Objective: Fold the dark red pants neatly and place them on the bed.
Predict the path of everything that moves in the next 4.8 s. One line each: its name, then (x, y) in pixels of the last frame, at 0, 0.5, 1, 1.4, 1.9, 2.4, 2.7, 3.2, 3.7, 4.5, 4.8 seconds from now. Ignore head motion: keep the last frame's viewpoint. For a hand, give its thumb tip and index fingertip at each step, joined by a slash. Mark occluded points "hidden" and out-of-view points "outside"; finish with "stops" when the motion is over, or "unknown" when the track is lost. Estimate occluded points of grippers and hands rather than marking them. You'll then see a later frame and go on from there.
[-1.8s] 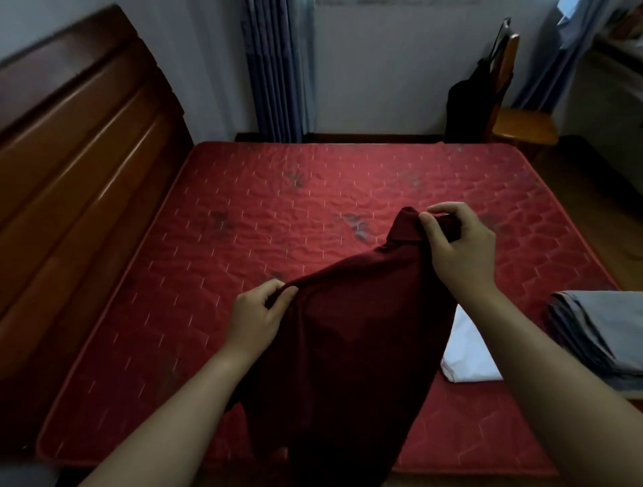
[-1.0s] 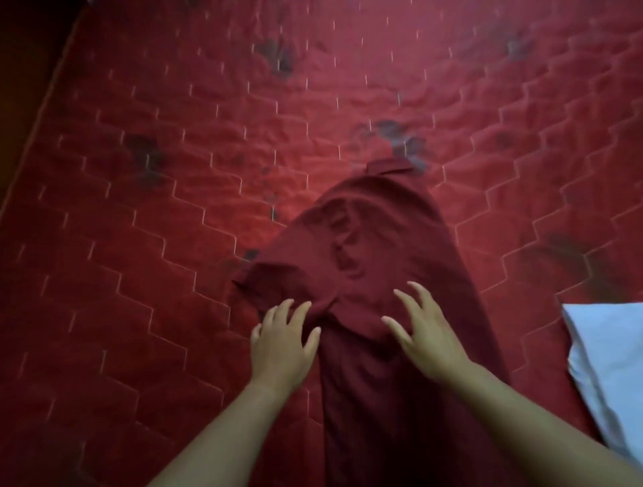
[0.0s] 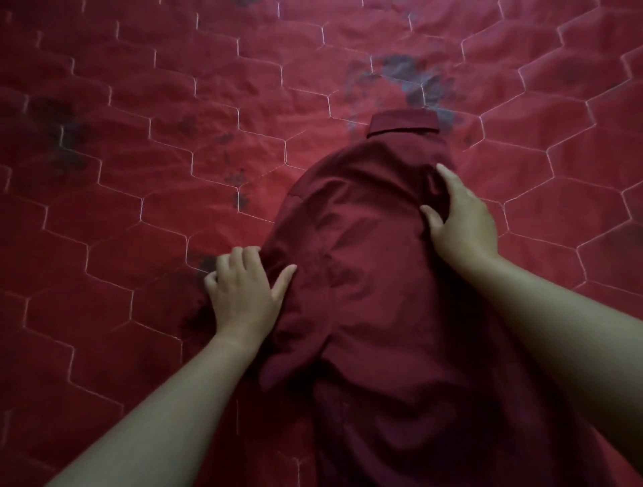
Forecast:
dark red collared shirt: (402, 321) (403, 346) (491, 453) (463, 421) (441, 375) (413, 300) (413, 306) (418, 349) (441, 338) (404, 225) (398, 231)
left hand: (293, 267)/(253, 257) (252, 310)/(227, 315) (457, 321)/(417, 289) (427, 367)/(416, 321) (382, 247)/(352, 213) (370, 148)/(350, 108) (378, 345)/(373, 300) outside/(287, 431) (339, 486)/(327, 413) (400, 355)/(385, 312) (378, 344)/(380, 311)
right hand: (423, 204)/(442, 161) (401, 315)/(415, 272) (526, 439)/(542, 383) (490, 359)/(495, 312) (454, 243)/(477, 204) (453, 144)/(475, 108) (453, 332)/(451, 287) outside/(539, 477) outside/(593, 465) (481, 300)/(491, 264) (469, 312)/(487, 274)

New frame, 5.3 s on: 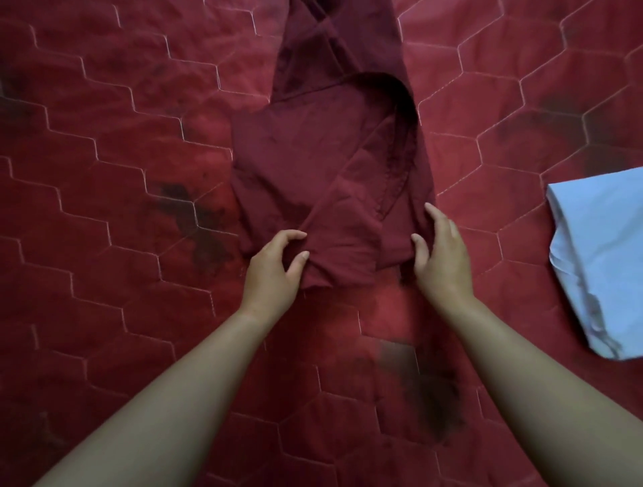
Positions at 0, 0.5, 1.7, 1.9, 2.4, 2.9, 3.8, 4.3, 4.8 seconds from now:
dark red collared shirt: (337, 166) (366, 237) (369, 223) (369, 221) (378, 171) (373, 163) (374, 159) (402, 304) (388, 271)
left hand: (306, 253)/(305, 237) (360, 348)/(364, 330) (278, 200)/(271, 201) (314, 227)/(276, 183) (293, 86)/(287, 82) (349, 204)/(353, 174) (316, 270)/(325, 249) (316, 366)/(328, 354) (321, 250)/(283, 221)
right hand: (416, 235)/(428, 204) (438, 308)/(451, 277) (408, 200)/(429, 132) (410, 196)/(414, 154) (464, 79)/(465, 66) (400, 193)/(399, 164) (424, 255)/(422, 245) (475, 374)/(470, 367) (450, 229)/(471, 194)

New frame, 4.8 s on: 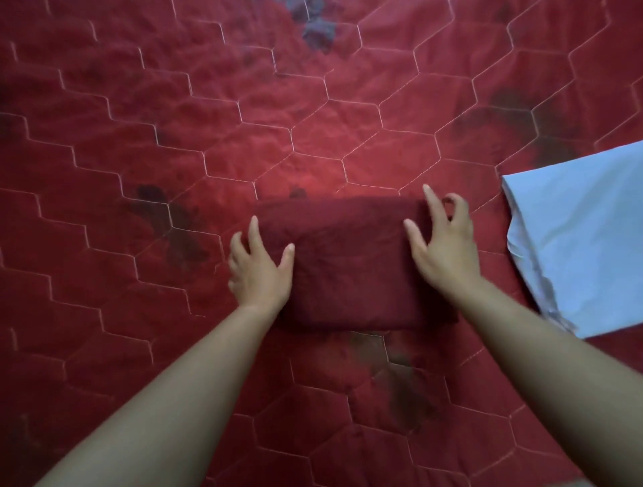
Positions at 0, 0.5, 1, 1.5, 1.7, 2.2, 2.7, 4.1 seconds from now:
dark red collared shirt: (354, 263) (371, 258) (368, 263) (408, 421) hidden hidden hidden outside
left hand: (290, 245)/(252, 219) (315, 242)/(264, 218) (335, 246)/(313, 228) (330, 291)/(302, 265) outside/(281, 362) unknown
right hand: (409, 220)/(429, 187) (433, 239)/(463, 216) (391, 244)/(412, 218) (453, 313)/(479, 278) outside unknown

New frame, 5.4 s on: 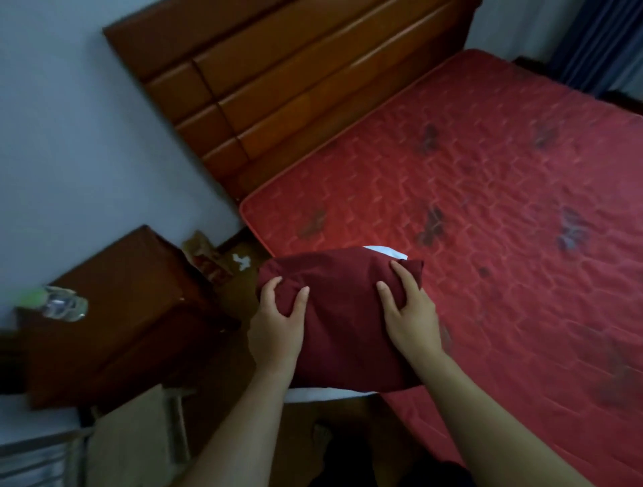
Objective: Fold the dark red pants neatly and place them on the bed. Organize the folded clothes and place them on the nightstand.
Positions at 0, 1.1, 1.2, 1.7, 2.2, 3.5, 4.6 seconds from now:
dark red collared shirt: (342, 319) (289, 200) (287, 200) (283, 199) (281, 194) stops
folded white garment: (327, 395) (291, 245) (292, 244) (293, 244) (285, 183) stops
left hand: (304, 288)/(281, 277) (254, 169)/(245, 173) (256, 172)/(247, 176) (269, 183)/(258, 176) (325, 180)/(331, 162) unknown
right hand: (379, 284)/(391, 262) (287, 157)/(291, 148) (286, 159)/(290, 150) (291, 174)/(298, 162) (360, 180)/(385, 175) unknown

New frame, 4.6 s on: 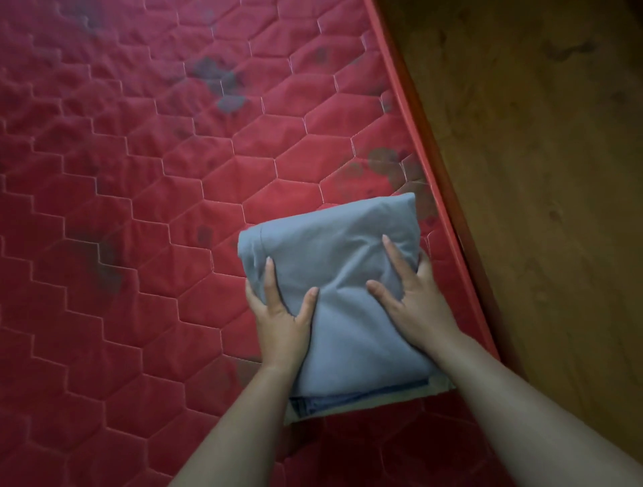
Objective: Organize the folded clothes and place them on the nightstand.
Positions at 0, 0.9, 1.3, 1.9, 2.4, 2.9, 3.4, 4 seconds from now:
stack of folded grey, denim and khaki clothes: (342, 301) (340, 316) outside hidden hidden hidden hidden outside
left hand: (317, 287)/(269, 254) (300, 286)/(259, 259) outside unknown
right hand: (367, 281)/(385, 233) (367, 275)/(386, 231) outside/(288, 409) unknown

